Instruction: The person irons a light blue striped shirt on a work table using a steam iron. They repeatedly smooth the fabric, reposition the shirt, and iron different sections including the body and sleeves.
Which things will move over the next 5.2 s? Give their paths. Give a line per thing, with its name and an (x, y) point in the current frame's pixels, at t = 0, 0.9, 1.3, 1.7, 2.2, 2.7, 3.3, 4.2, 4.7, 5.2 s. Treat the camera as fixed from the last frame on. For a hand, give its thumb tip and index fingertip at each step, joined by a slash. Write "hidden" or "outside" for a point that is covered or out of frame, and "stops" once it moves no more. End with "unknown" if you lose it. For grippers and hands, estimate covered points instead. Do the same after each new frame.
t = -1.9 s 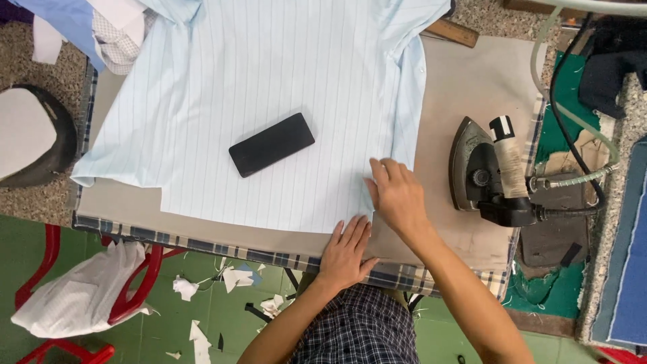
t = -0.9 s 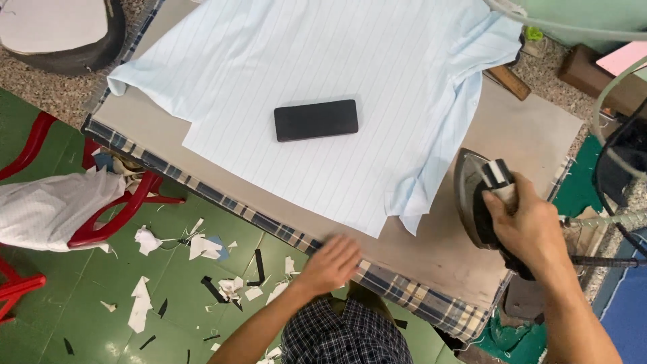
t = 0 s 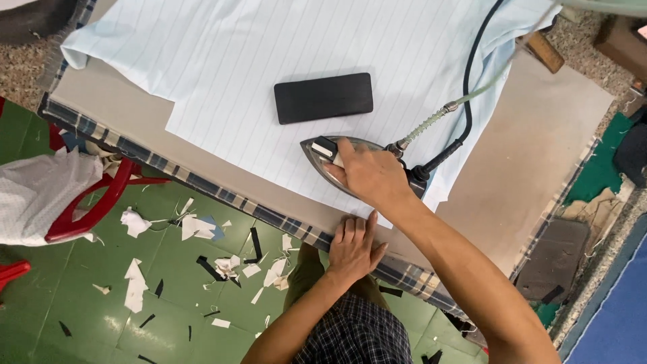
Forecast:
light blue striped shirt: (313, 66) (313, 66) (313, 66) (313, 66) (313, 66) (338, 46) (389, 55) (349, 88) (353, 188) outside
steam iron: (359, 170) (373, 222) (386, 225) (417, 256) (565, 250) (560, 243) stops
black rectangular pressing block: (323, 98) (323, 98) (323, 98) (333, 98) (372, 218) (203, 140) (130, 87) (109, 66) stops
left hand: (388, 244)/(376, 211) (259, 185)/(246, 153) (278, 149)/(263, 111) (321, 123)/(326, 89) (360, 232)/(384, 209) (208, 168)/(197, 135) (144, 113)/(112, 82) (192, 261)/(202, 272) (29, 143)/(79, 131) unknown
right hand: (329, 167)/(346, 150) (340, 224)/(362, 211) (354, 235)/(373, 222) (382, 253)/(395, 247) (542, 212)/(548, 231) (412, 189)/(437, 209) (484, 183)/(506, 187) (425, 136)/(455, 114) outside unknown

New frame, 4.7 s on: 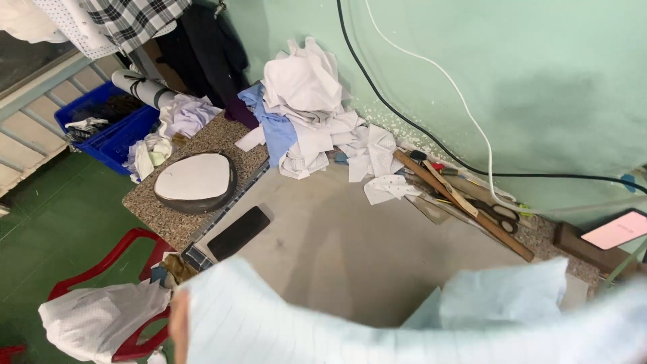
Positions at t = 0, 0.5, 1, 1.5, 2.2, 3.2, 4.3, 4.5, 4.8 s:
light blue striped shirt: (384, 339) (376, 124) (385, 202) (396, 238) (387, 232) (386, 230) (380, 231) (380, 226) (375, 231)
left hand: (221, 272)/(238, 269) (168, 167)/(176, 153) (235, 281)/(243, 279) (287, 354)/(286, 354) (352, 279)/(352, 260) (310, 219)/(307, 214) (353, 237)/(343, 216) (344, 232)/(343, 217) (348, 227)/(344, 205)

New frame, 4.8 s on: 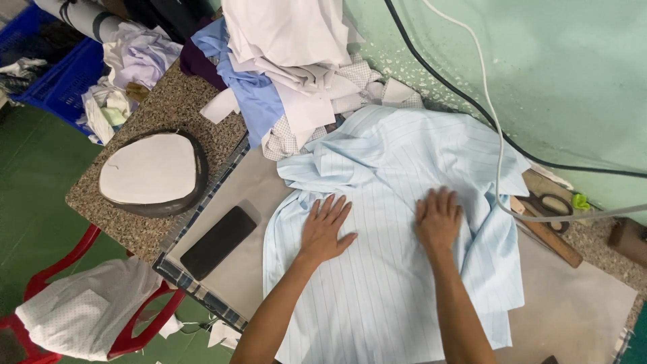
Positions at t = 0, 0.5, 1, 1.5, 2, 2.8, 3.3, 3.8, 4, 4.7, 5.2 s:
steam iron: outside outside outside outside outside (354, 286) (349, 269) (351, 268) (349, 258) (355, 247) (360, 254)
black rectangular pressing block: (218, 243) (218, 243) (218, 243) (218, 243) (218, 243) (218, 243) (218, 243) (218, 243) (218, 243) (214, 247) (355, 330)
left hand: (356, 236)/(351, 205) outside outside/(392, 349) outside/(402, 324) outside (338, 226)/(346, 204) (336, 221)/(346, 200) (335, 220)/(344, 199) (335, 218)/(342, 194) (232, 256)/(230, 233) (372, 336)/(368, 311)
right hand: (415, 204)/(426, 192) (449, 316)/(469, 302) outside outside outside (347, 261)/(367, 260) (354, 290)/(369, 261) (349, 247)/(369, 239) (348, 241)/(370, 245) (353, 220)/(369, 217) (345, 224)/(366, 227)

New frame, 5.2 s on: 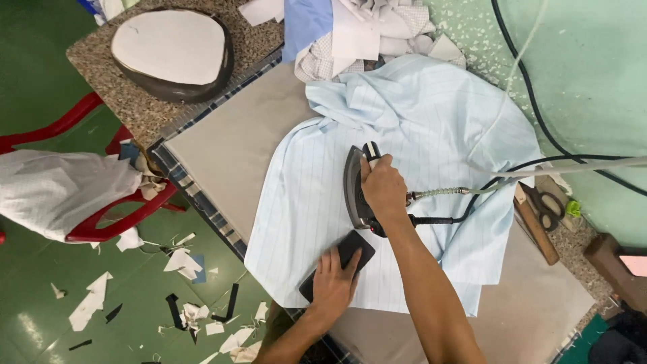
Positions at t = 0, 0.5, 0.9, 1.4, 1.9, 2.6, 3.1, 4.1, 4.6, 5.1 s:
steam iron: (370, 190) (362, 158) (366, 168) (365, 160) (375, 157) outside outside outside outside outside
black rectangular pressing block: (337, 267) (340, 250) (342, 251) (344, 249) (346, 247) (358, 174) (355, 251) (360, 177) (382, 273) (360, 244)
left hand: (354, 274)/(358, 249) (360, 251)/(352, 225) (360, 262)/(351, 234) (359, 260)/(351, 234) (359, 263)/(353, 230) (379, 182)/(364, 154) (375, 256)/(362, 227) (379, 183)/(364, 154) (399, 288)/(394, 251) (372, 264)/(380, 228)
right hand: (362, 160)/(380, 170) (358, 141)/(379, 145) (357, 141)/(377, 148) (356, 139)/(378, 144) (360, 143)/(380, 142) outside outside (309, 295)/(310, 292) outside outside

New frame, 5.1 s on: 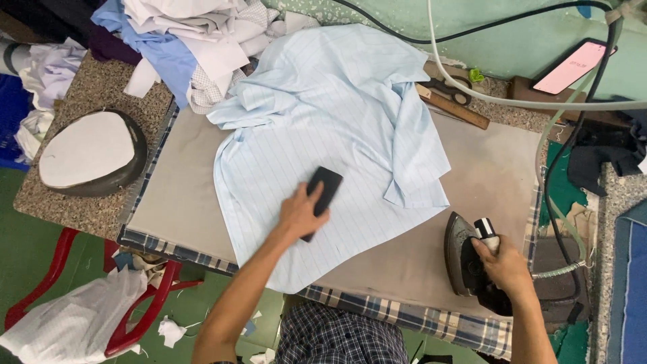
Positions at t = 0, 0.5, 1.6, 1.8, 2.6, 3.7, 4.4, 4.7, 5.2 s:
steam iron: (475, 263) (435, 249) (314, 207) (309, 205) (308, 206) (333, 242) (345, 247) (351, 243) (420, 275)
black rectangular pressing block: (317, 203) (282, 148) (282, 148) (282, 148) (282, 148) (282, 148) (282, 148) (285, 147) (336, 241)
left hand: (332, 211)/(324, 181) (327, 210)/(328, 181) (312, 348)/(313, 328) (348, 286)/(336, 265) (355, 269)/(342, 246) (328, 295)/(312, 271) (294, 190)/(285, 166) (297, 162)/(300, 133) (327, 253)/(354, 246)
right hand: (477, 241)/(488, 245) (440, 236)/(461, 227) (301, 189)/(318, 191) (303, 191)/(316, 190) (302, 194)/(314, 191) (322, 222)/(338, 223) (328, 235)/(343, 237) (333, 244)/(346, 246) (427, 270)/(437, 286)

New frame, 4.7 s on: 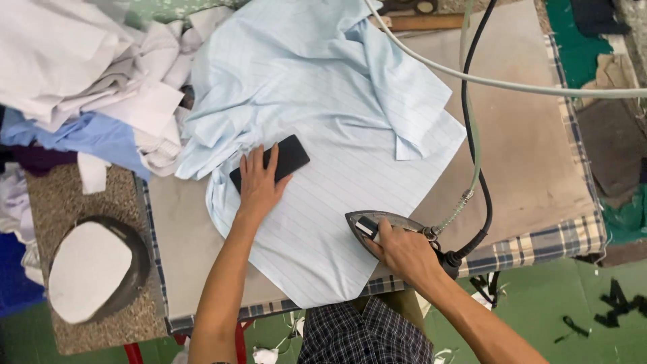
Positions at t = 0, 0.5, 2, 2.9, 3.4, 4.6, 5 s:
steam iron: (392, 241) (478, 238) (349, 184) (494, 209) (501, 202) (371, 199) (393, 203)
black rectangular pressing block: (270, 166) (371, 231) (279, 159) (363, 214) (350, 173) (285, 157) (285, 157)
left hand: (291, 176)/(276, 145) (369, 248)/(392, 230) (294, 166)/(281, 146) (362, 233)/(383, 217) (356, 190)/(369, 170) (405, 261)/(390, 249) (416, 241)/(389, 229)
right hand: (371, 243)/(386, 237) (481, 220)/(499, 228) (324, 174)/(345, 174) (496, 184)/(520, 190) (503, 225)/(536, 197) (349, 203)/(364, 190) (376, 205)/(388, 189)

